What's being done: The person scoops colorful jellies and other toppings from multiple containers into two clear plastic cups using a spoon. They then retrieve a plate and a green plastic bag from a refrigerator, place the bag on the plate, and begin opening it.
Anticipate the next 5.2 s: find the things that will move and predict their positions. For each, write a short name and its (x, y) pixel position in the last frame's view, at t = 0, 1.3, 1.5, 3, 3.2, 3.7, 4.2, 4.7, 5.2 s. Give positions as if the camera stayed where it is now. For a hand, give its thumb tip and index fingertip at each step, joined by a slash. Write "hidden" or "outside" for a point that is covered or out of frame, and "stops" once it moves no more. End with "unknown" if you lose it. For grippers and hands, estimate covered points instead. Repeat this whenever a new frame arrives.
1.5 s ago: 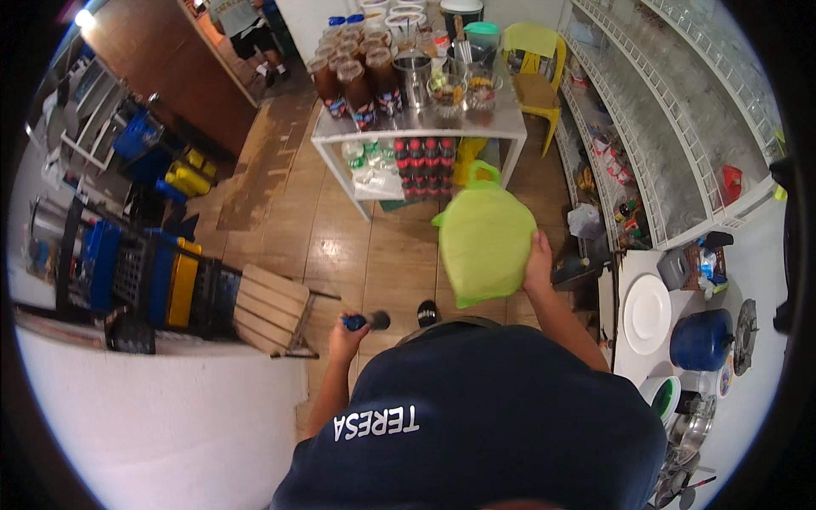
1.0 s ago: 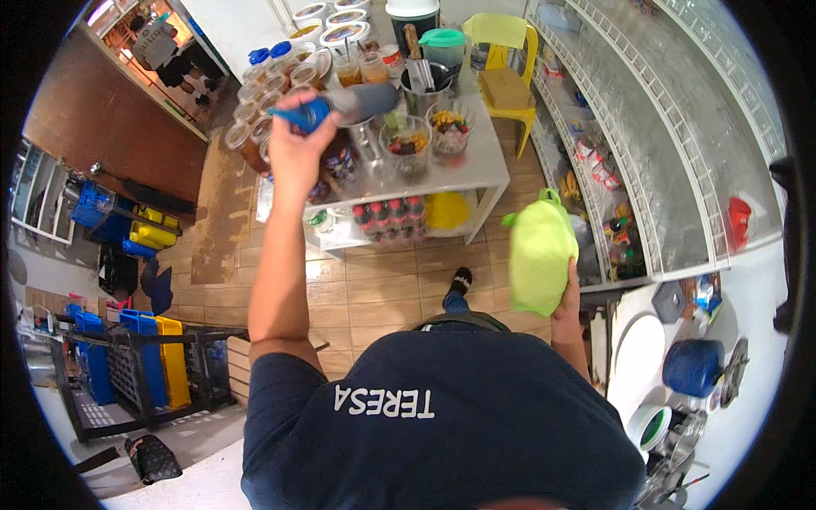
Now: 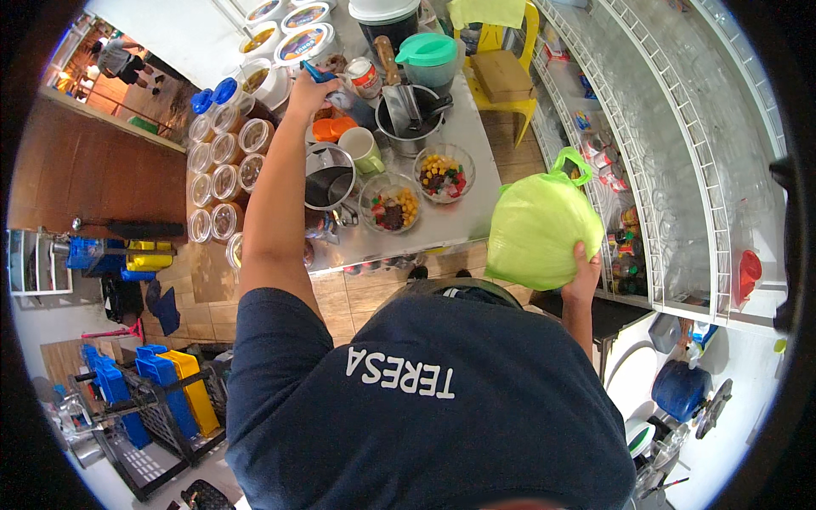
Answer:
squeeze bottle with blue cap: (330, 89) (369, 94) (369, 94) hidden hidden hidden hidden hidden hidden
green plastic bag: (543, 227) (542, 270) (547, 303) (614, 453) (627, 446) (623, 444) (641, 420) (629, 411) (629, 411)
stack of round pastry wrappers: hidden hidden hidden (628, 449) (637, 440) (635, 437) (652, 425) (638, 415) (641, 414)
left hand: (341, 82)/(327, 74) (499, 207)/(516, 184) (554, 255)/(562, 249) (672, 422)/(675, 421) (638, 450)/(637, 457) (649, 437)/(648, 434) (660, 417)/(657, 411) (641, 409)/(637, 407) (642, 409)/(637, 409)
right hand: (578, 243)/(580, 231) (534, 317)/(549, 315) (510, 353)/(516, 344) (617, 475)/(618, 471) (623, 468)/(623, 464) (614, 472)/(617, 461) (627, 450)/(628, 449) (634, 413)/(635, 412) (637, 414)/(637, 414)

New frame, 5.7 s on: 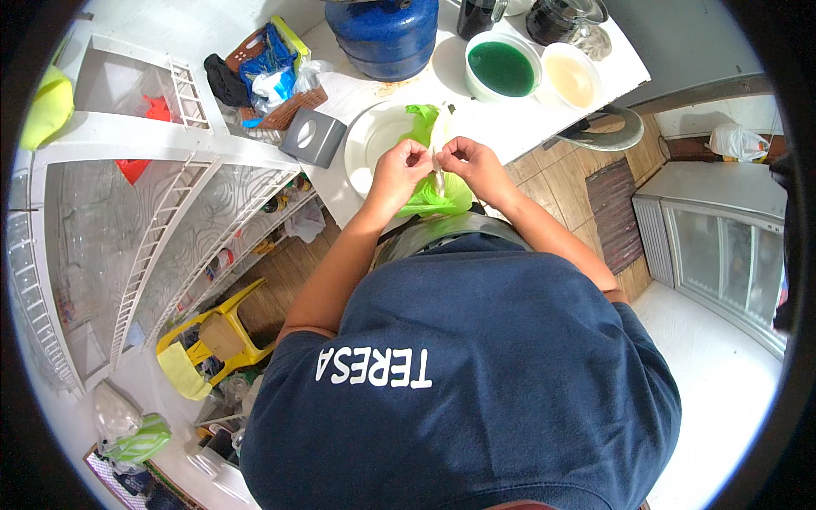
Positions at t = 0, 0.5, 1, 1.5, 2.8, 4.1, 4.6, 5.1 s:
green plastic bag: (435, 182) (426, 186) (431, 190) (427, 192) (409, 197) (412, 197) (412, 194) (412, 179)
stack of round pastry wrappers: (440, 140) (440, 146) (440, 147) (436, 145) (415, 156) (415, 160) (410, 159) (390, 153)
left hand: (429, 159)/(426, 159) (419, 149)/(419, 154) (431, 154)/(430, 156) (424, 155)/(425, 154) (404, 147)/(405, 153) (412, 161)/(411, 141) (399, 149)/(401, 134) (374, 143)/(374, 128)
right hand: (439, 158)/(443, 161) (444, 157)/(448, 159) (439, 162)/(443, 164) (426, 159)/(436, 160) (430, 151)/(436, 167) (419, 155)/(416, 159) (423, 165)/(418, 159) (434, 147)/(444, 142)

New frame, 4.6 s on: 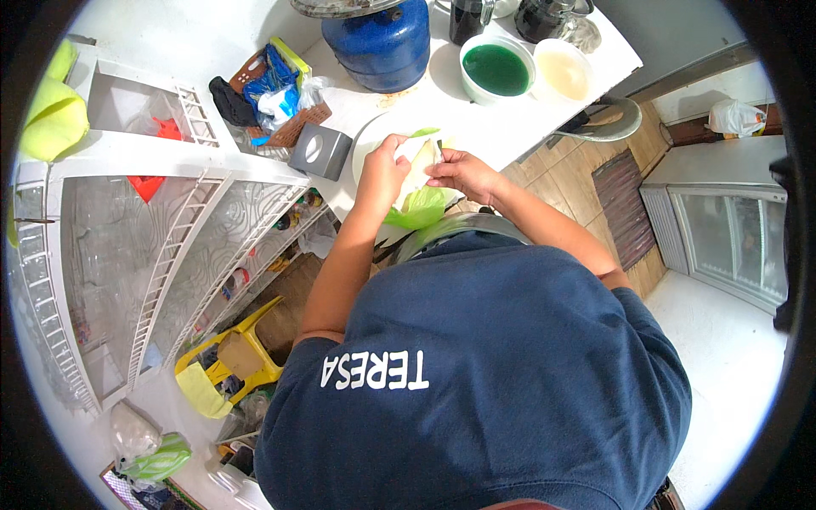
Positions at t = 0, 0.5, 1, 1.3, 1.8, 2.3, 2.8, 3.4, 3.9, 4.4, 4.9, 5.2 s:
green plastic bag: (420, 198) (420, 184) (506, 128) (510, 132) (518, 135) (508, 130) (518, 137) stops
stack of round pastry wrappers: (416, 166) (396, 161) (441, 123) (444, 137) (450, 133) (421, 108) (462, 122) (433, 135) (415, 147) (434, 142) (408, 142) (385, 133)
stack of round pastry wrappers: hidden hidden hidden hidden hidden hidden (469, 132) (460, 154) (449, 161) (456, 160) (480, 136) (483, 121)
left hand: (404, 156)/(405, 141) (379, 152)/(379, 138) (407, 134)/(402, 122) (407, 139)/(407, 124) (414, 130)/(415, 117) (380, 118)/(375, 105) (453, 135)/(450, 104) (411, 112)/(414, 96) (391, 115)/(390, 104) (435, 136)/(430, 111) (391, 126)/(390, 111) (356, 121)/(356, 114)
right hand: (429, 170)/(423, 165) (438, 152)/(447, 147) (518, 112)/(519, 97) (538, 145)/(526, 121) (532, 142)/(530, 120) (521, 126)/(509, 117) (476, 122)/(480, 120) (466, 137)/(459, 134) (474, 151)/(468, 152) (460, 153)/(449, 136) (480, 110)/(477, 108) (507, 101)/(500, 93)

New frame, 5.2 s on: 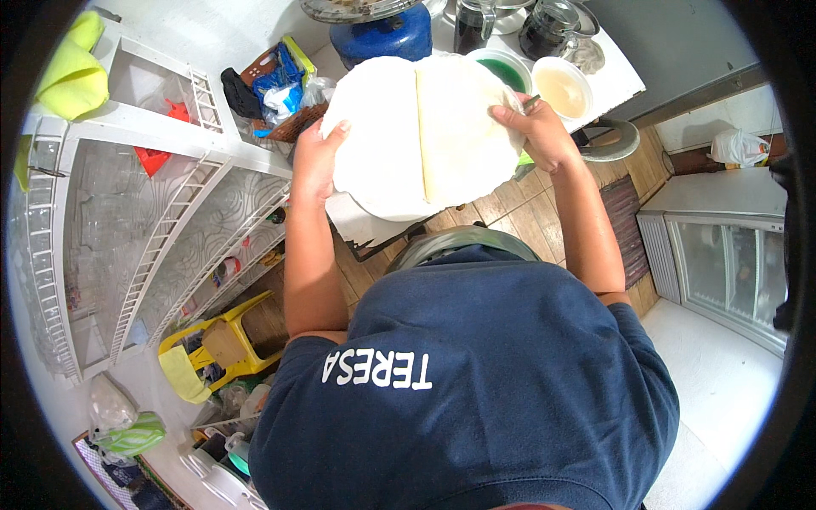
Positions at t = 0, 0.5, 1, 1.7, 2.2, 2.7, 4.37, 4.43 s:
stack of round pastry wrappers: (376, 134) (365, 115) (395, 167) (358, 167) stops
stack of round pastry wrappers: (469, 129) (567, 105) (540, 109) (410, 118) (432, 126) (440, 145) (414, 137) (417, 138)
left hand: (350, 121)/(352, 115) (317, 116)/(315, 102) (354, 157)/(350, 146) (383, 129)/(380, 116) (428, 170)/(431, 151) (428, 154)/(429, 153) (420, 158)/(419, 154) (420, 157)/(419, 152)
right hand: (493, 111)/(488, 104) (621, 108)/(617, 98) (591, 113)/(588, 100) (467, 117)/(476, 100) (444, 130)/(443, 132) (436, 147)/(443, 154) (434, 150)/(440, 148) (435, 149)/(440, 148)

